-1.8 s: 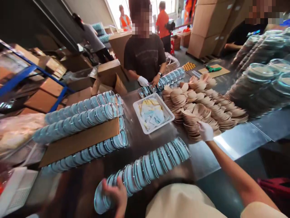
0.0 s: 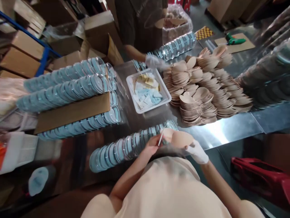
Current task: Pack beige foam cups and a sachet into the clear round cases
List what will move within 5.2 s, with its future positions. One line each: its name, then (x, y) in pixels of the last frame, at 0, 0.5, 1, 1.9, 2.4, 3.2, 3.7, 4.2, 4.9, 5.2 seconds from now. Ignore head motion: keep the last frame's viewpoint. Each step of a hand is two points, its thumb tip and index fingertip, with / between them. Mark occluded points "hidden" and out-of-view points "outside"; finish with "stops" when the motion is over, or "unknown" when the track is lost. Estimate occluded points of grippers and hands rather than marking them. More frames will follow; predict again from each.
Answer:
beige foam cup pair: (177, 138) (183, 160) (178, 144) hidden hidden hidden hidden hidden hidden hidden
beige foam cup pair: hidden hidden hidden (194, 97) (195, 98) (166, 145) (174, 144) (181, 154) hidden hidden
small sachet: (161, 139) (165, 162) (169, 149) hidden hidden hidden hidden hidden hidden hidden
small sachet: hidden hidden hidden hidden (146, 98) (156, 122) (165, 144) (168, 159) hidden hidden
left hand: (161, 132)/(161, 135) (172, 151)/(169, 148) (164, 135)/(163, 129) (169, 138)/(164, 126) (153, 103)/(147, 101) unknown
right hand: (185, 145)/(180, 136) (192, 168)/(182, 149) (178, 145)/(181, 134) (185, 113)/(185, 110) (197, 107)/(199, 105) (172, 162)/(171, 160) (182, 144)/(178, 131) (182, 147)/(182, 146) (163, 135)/(162, 129) (170, 133)/(168, 124)

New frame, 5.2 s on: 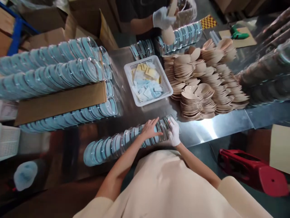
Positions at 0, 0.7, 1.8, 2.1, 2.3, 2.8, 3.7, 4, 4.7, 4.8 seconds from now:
row of clear round cases: (131, 139) (131, 139) (131, 139) (131, 139) (131, 139) (143, 143) (148, 140) stops
beige foam cup pair: hidden hidden hidden hidden hidden hidden (199, 98) (176, 116) (167, 125) (168, 129)
small sachet: hidden hidden hidden hidden hidden hidden (142, 89) (154, 113) (160, 124) (159, 127)
left hand: (159, 132)/(158, 119) (164, 118)/(168, 120) (152, 139)/(151, 124) (154, 138)/(152, 124) (131, 132)/(125, 122) (100, 148)/(97, 149) (146, 93)/(145, 94) (152, 116)/(156, 119) (162, 131)/(160, 119) (166, 139)/(161, 121)
right hand: (171, 127)/(169, 119) (183, 127)/(183, 126) (153, 130)/(153, 123) (157, 135)/(153, 130) (164, 131)/(160, 126) (188, 129)/(187, 125) (204, 106)/(205, 105) (185, 126)/(181, 126) (168, 125)/(167, 117) (169, 132)/(168, 121)

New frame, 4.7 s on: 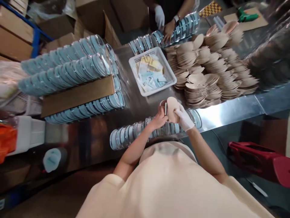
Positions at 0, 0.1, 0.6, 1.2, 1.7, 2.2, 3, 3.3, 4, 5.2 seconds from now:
beige foam cup pair: hidden hidden hidden hidden (197, 80) (197, 89) (170, 120) (165, 117) hidden hidden
left hand: (168, 116)/(166, 105) (172, 123)/(167, 107) (164, 129)/(166, 116) (166, 130)/(165, 115) (167, 117)/(166, 110) unknown
right hand: (173, 106)/(172, 102) (175, 113)/(174, 106) (167, 126)/(164, 118) (168, 127)/(166, 118) (191, 88)/(192, 88) (201, 102)/(203, 100) (174, 126)/(176, 126) (164, 108)/(167, 108) (156, 120)/(154, 115) (217, 85)/(214, 84)

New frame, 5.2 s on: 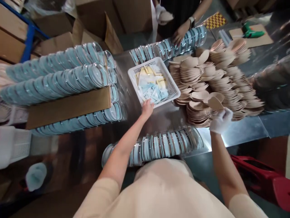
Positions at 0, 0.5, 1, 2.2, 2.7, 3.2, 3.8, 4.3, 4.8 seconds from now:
beige foam cup pair: (213, 102) (172, 151) (167, 143) hidden hidden hidden hidden hidden hidden
beige foam cup pair: hidden hidden hidden hidden (200, 104) (194, 121) (167, 151) (141, 147) hidden
small sachet: (148, 95) (152, 99) (159, 143) hidden hidden hidden hidden hidden hidden
small sachet: hidden hidden hidden hidden hidden (150, 94) (166, 137) hidden hidden
left hand: (154, 105)/(152, 102) (149, 98)/(149, 99) (161, 137)/(160, 135) (145, 158)/(147, 138) (157, 116)/(157, 113) (150, 96)/(150, 96) (162, 134)/(163, 131) (136, 133)/(138, 126) (132, 161)/(136, 141)
right hand: (222, 111)/(219, 109) (186, 156)/(181, 157) (174, 138)/(172, 134) (147, 145)/(147, 135) (194, 109)/(193, 108) (203, 132)/(196, 133) (177, 152)/(173, 150) (142, 140)/(146, 132) (133, 149)/(133, 141)

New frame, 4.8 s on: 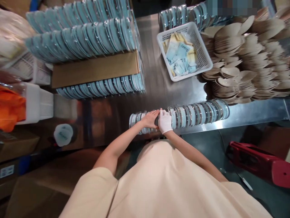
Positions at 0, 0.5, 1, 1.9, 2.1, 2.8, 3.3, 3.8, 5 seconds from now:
beige foam cup pair: hidden hidden hidden (227, 99) (209, 109) (206, 118) (203, 121) (171, 128) hidden
small sachet: hidden hidden hidden (177, 68) (174, 75) (192, 97) hidden hidden hidden
left hand: (159, 129)/(162, 112) (158, 126)/(158, 108) (161, 128)/(162, 113) (186, 68)/(176, 67) (184, 80)/(180, 78) (194, 97)/(188, 99) (198, 115)/(196, 112) (154, 129)/(157, 115) (154, 131)/(159, 126)
right hand: (161, 117)/(160, 111) (159, 119)/(156, 110) (172, 112)/(168, 106) (234, 109)/(233, 107) (219, 122)/(219, 122) (213, 132)/(209, 132) (209, 118)/(204, 113) (171, 130)/(172, 119) (160, 130)/(161, 122)

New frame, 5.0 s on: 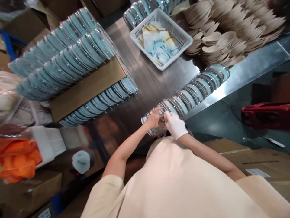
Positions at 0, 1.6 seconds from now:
left hand: (163, 123)/(165, 118) (169, 53)/(163, 53)
right hand: (168, 120)/(165, 111) (241, 37)/(240, 41)

